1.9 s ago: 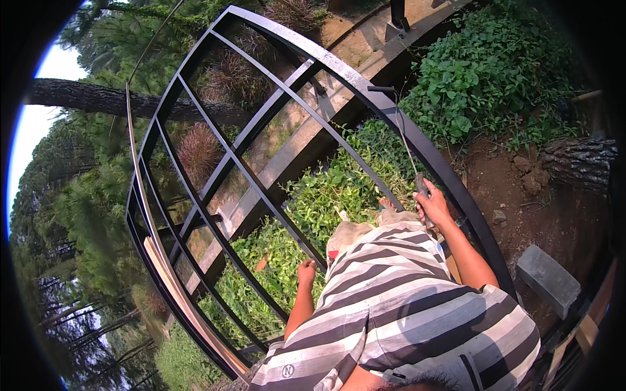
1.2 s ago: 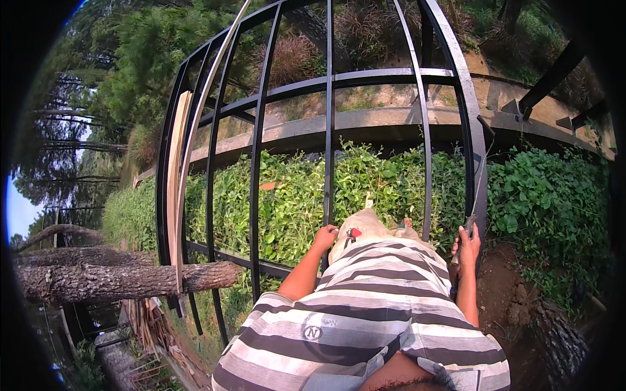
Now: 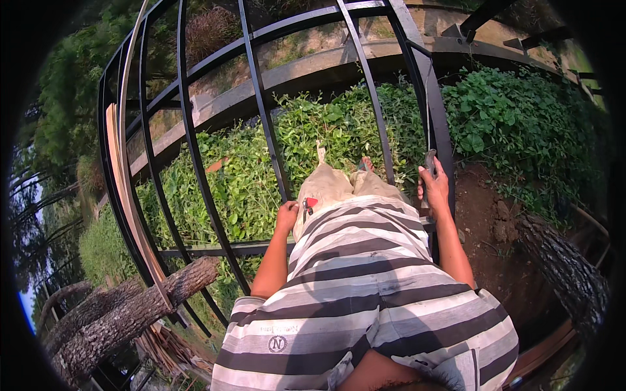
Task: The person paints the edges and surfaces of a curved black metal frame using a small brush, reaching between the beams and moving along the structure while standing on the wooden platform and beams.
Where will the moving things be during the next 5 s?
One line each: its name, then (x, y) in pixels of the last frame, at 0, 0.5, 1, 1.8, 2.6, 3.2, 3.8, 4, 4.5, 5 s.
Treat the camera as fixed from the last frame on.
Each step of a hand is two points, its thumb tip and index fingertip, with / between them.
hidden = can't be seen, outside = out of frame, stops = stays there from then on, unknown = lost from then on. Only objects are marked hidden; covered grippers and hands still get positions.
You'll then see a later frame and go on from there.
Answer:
long-handled mini paint roller: (428, 117) (441, 131) (449, 131) (437, 134) (446, 144) (435, 150) (417, 150) (410, 176) (408, 212) (380, 132)
right hand: (419, 167)/(431, 154) (430, 179)/(442, 168) (437, 181)/(451, 171) (431, 188)/(443, 175) (438, 192)/(455, 181) (425, 206)/(444, 193) (415, 212)/(433, 196) (416, 233)/(429, 220) (421, 260)/(426, 252) (399, 176)/(404, 168)

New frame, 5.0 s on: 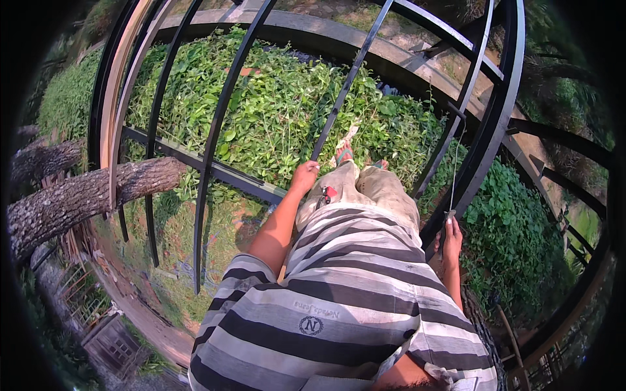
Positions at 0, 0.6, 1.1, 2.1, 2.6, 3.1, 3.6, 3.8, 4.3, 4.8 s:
long-handled mini paint roller: (455, 176) (412, 113) (424, 83) (259, 215) (247, 242) (273, 240) (276, 298) (288, 310) (337, 324) (363, 312)
left hand: (317, 166)/(318, 165) (294, 235)/(295, 231) (334, 243)/(335, 241) (322, 306)/(322, 301) (325, 296)/(326, 293) (376, 264)/(376, 263) (296, 276)/(302, 263) (303, 284)/(304, 273) (341, 314)/(341, 311) (366, 308)/(363, 303)
right hand: (448, 219)/(449, 213) (434, 164)/(432, 153) (450, 145)/(449, 129) (288, 222)/(281, 209) (284, 232)/(274, 225) (302, 215)/(291, 208) (303, 278)/(296, 272) (317, 292)/(305, 288) (326, 280)/(315, 280) (309, 227)/(298, 227)

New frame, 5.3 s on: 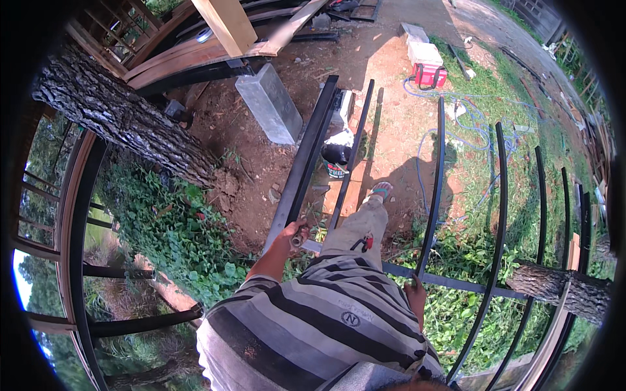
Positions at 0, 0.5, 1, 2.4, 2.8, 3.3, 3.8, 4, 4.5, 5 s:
long-handled mini paint roller: (307, 210) (307, 216) (317, 199) (345, 169) (339, 165) (339, 164) (342, 173) (340, 171) (334, 174) (337, 175)
left hand: (305, 220)/(308, 227) (305, 233)/(306, 241) (312, 221)/(312, 229) (346, 177)/(347, 182) (341, 168)/(344, 170) (339, 168)/(342, 171) (339, 179)/(343, 183) (335, 176)/(343, 179) (323, 182)/(334, 183) (328, 181)/(339, 182)
right hand: (406, 284)/(415, 273) (411, 290)/(419, 279) (410, 293)/(417, 284) (421, 298)/(428, 292) (419, 292)/(425, 285) (418, 299)/(425, 293) (418, 296)/(425, 288) stops

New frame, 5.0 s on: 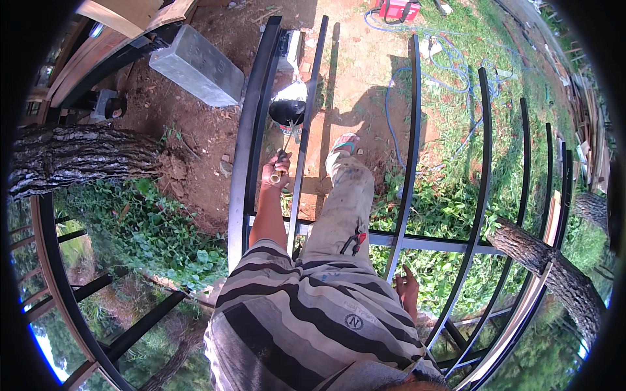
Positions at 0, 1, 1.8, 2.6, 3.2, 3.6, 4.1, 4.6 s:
long-handled mini paint roller: (287, 144) (283, 150) (294, 137) (290, 128) (293, 135) (295, 131) stops
left hand: (277, 154)/(290, 152) (274, 171)/(287, 171) (289, 145)/(299, 152) (287, 130)/(294, 133) (286, 140)/(297, 140) (289, 132)/(296, 134) (300, 135)/(305, 139) (297, 130)/(301, 134)

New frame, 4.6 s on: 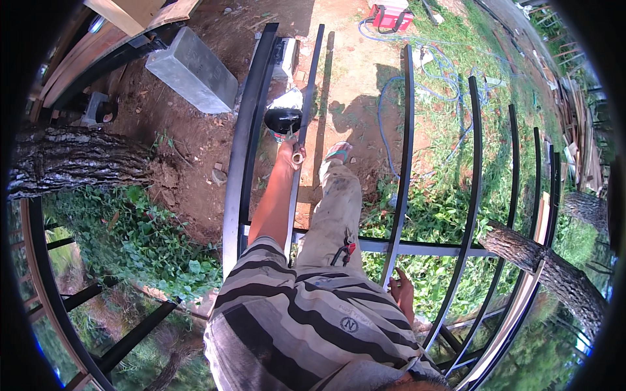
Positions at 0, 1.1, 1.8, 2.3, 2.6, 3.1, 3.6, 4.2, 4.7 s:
long-handled mini paint roller: (293, 137) (285, 139) (296, 141) (294, 153) (291, 158) (299, 182) (432, 233) (399, 308) (391, 300)
left hand: (295, 138)/(299, 141) (285, 143)/(288, 148) (288, 143)/(293, 148) (289, 152)/(292, 160) (294, 169)/(295, 176) (307, 204)/(298, 201) (391, 269)/(387, 261) (352, 252)/(349, 244) (352, 235)/(348, 228)
right hand: (392, 280)/(397, 269) (380, 284)/(385, 274) (379, 295)/(385, 286) (379, 290)/(388, 283) (370, 282)/(377, 273) (380, 275)/(385, 264) (395, 274)/(380, 261) (360, 325)/(361, 323) (359, 310)/(366, 306)

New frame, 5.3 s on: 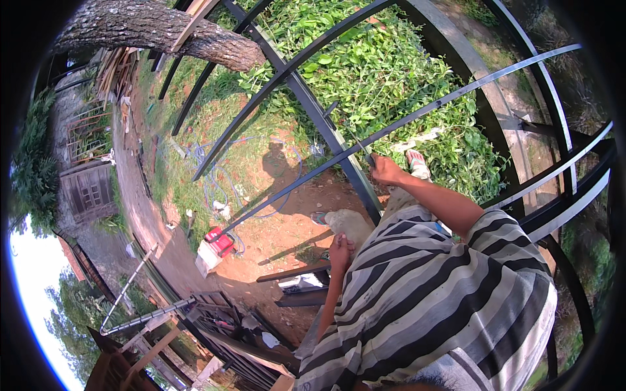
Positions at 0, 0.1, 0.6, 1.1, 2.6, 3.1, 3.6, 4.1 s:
long-handled mini paint roller: (354, 137) (347, 130) (335, 127) (330, 128) (364, 144) (366, 144) (332, 104) (321, 113)
left hand: (342, 236)/(343, 234) (344, 235)/(345, 233) (344, 238)/(346, 236) (331, 260)/(335, 258) (333, 246)/(335, 245) (335, 245)/(336, 243) (336, 242)/(337, 240) (335, 256)/(338, 256)
right hand: (369, 171)/(369, 158) (365, 161)/(365, 150) (357, 149)/(360, 143) (345, 157)/(347, 148) (387, 168)/(387, 168) (398, 175)/(386, 159) (346, 131)/(346, 122) (337, 145)/(335, 134)

